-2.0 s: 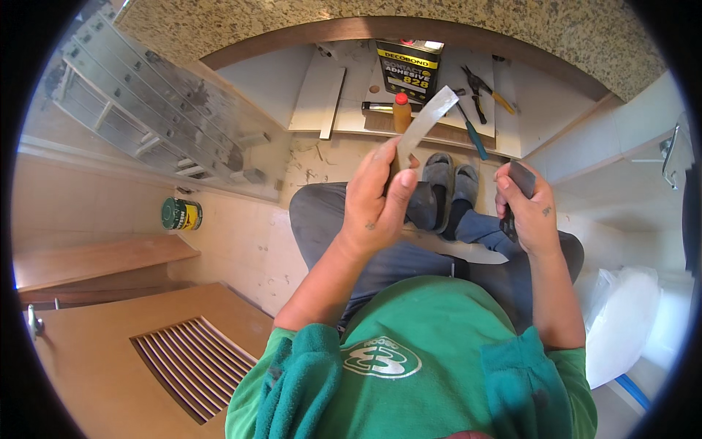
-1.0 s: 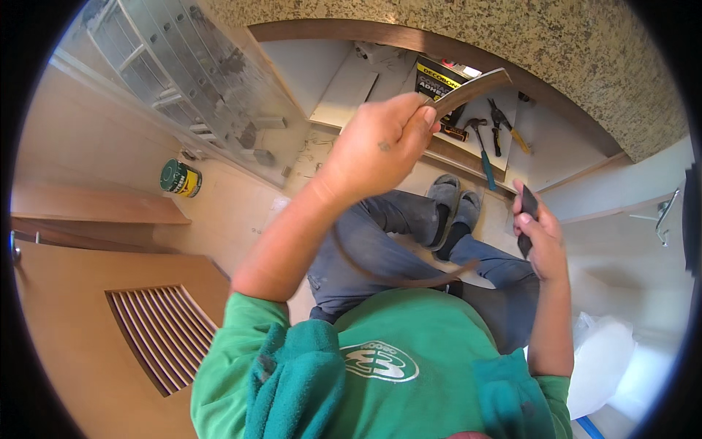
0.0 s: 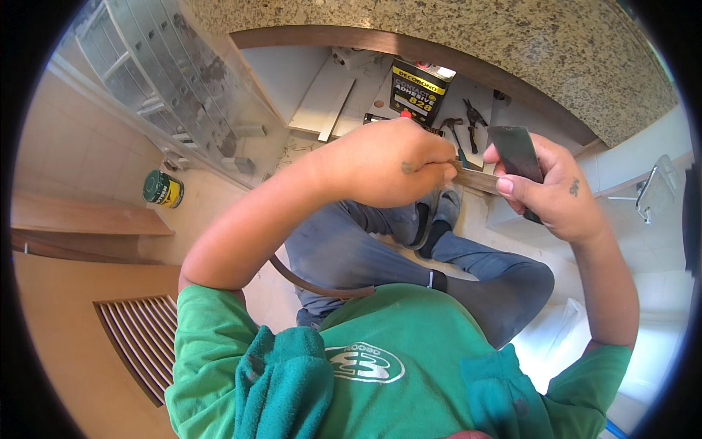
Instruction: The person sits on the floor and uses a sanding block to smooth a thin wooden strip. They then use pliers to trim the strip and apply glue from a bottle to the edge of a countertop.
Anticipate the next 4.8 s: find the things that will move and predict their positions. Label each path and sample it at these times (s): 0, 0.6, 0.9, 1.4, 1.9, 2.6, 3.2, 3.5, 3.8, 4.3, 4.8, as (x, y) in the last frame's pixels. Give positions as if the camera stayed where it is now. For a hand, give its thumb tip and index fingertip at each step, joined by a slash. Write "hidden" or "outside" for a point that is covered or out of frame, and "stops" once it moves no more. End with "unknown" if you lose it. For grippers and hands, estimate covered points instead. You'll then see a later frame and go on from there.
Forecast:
thin wood-grain strip: (463, 176) (396, 160) (381, 182) (354, 170) (357, 176) (357, 168) (350, 162) (352, 162) (355, 163) (361, 166) (379, 184)
dark flat metal blade: (521, 168) (488, 211) (475, 215) (464, 248) (460, 248) (446, 235) (451, 237) (449, 234) (452, 235) (466, 225) (462, 225)
left hand: (446, 166)/(440, 162) (437, 195)/(440, 204) (418, 204)/(420, 215) (402, 215)/(405, 225) (400, 214)/(398, 230) (412, 217)/(409, 230) (409, 210)/(407, 224) (416, 217)/(415, 228) (416, 216)/(410, 230) (422, 219)/(416, 234) (422, 219)/(422, 226)
right hand: (501, 182)/(493, 160) (466, 209)/(463, 191) (471, 228)/(463, 202) (461, 263)/(452, 233) (453, 261)/(443, 232) (453, 255)/(442, 226) (457, 257)/(446, 226) (456, 255)/(445, 224) (459, 255)/(449, 225) (465, 240)/(459, 207) (444, 234)/(451, 202)

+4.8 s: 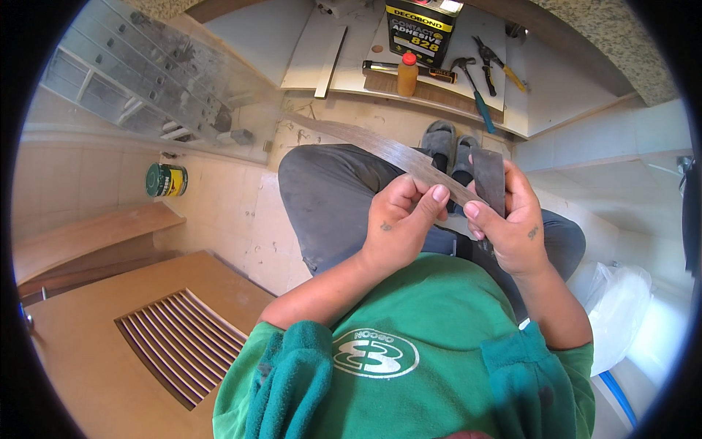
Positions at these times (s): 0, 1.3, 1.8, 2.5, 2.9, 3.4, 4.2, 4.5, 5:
thin wood-grain strip: (382, 147) (369, 143) (365, 136) (354, 128) (369, 133) (368, 133) (388, 152) (385, 147) (389, 146)
dark flat metal blade: (489, 193) (484, 220) (477, 214) (478, 212) (471, 209) (476, 210) (474, 225) (460, 229) (458, 227)
left hand: (439, 187)/(440, 195) (427, 193)/(423, 206) (426, 191)/(427, 200) (434, 194)/(428, 206) (442, 205)/(436, 215) (440, 203)/(438, 211) (423, 199)/(421, 212) (428, 207)/(427, 219) (432, 211)/(432, 219)
right hand: (468, 205)/(473, 162) (477, 235)/(466, 199) (479, 233)/(467, 197) (480, 230)/(468, 194) (475, 227)/(464, 191) (474, 230)/(467, 190) (469, 237)/(459, 204) (463, 238)/(451, 208) (459, 235)/(449, 204)

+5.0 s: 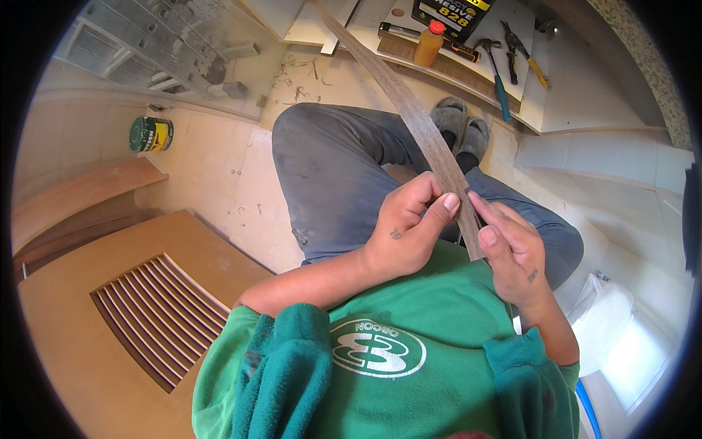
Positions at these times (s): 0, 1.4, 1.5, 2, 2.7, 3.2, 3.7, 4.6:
thin wood-grain strip: (415, 116) (415, 123) (416, 123) (441, 127) (452, 127) (434, 124) (488, 144) (550, 181)
dark flat metal blade: (480, 223) (500, 221) (503, 219) (504, 210) (493, 215) (535, 196) (560, 214) (602, 212)
left hand: (453, 199)/(451, 207) (455, 203)/(451, 215) (454, 203)/(450, 214) (456, 203)/(446, 217) (462, 208)/(451, 216) (454, 191)/(448, 204) (466, 204)/(463, 191) (526, 163)/(522, 161)
right hand: (483, 233)/(472, 194) (508, 225)/(479, 197) (512, 224)/(483, 201) (509, 221)/(496, 208) (507, 223)/(492, 204) (515, 204)/(514, 190) (530, 205)/(539, 199) (587, 195)/(584, 189)

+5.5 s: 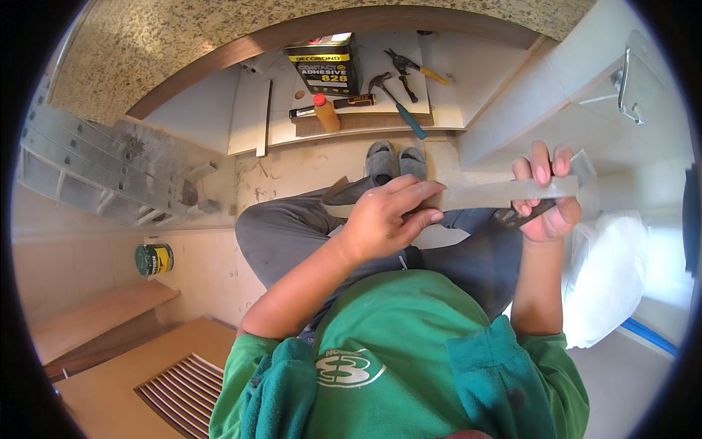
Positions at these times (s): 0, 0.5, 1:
thin wood-grain strip: (455, 199) (455, 185) (464, 182)
dark flat metal blade: (532, 209) (527, 194) (536, 189)
right hand: (570, 198)/(559, 170) (540, 174)/(522, 150) (541, 172)/(523, 148)

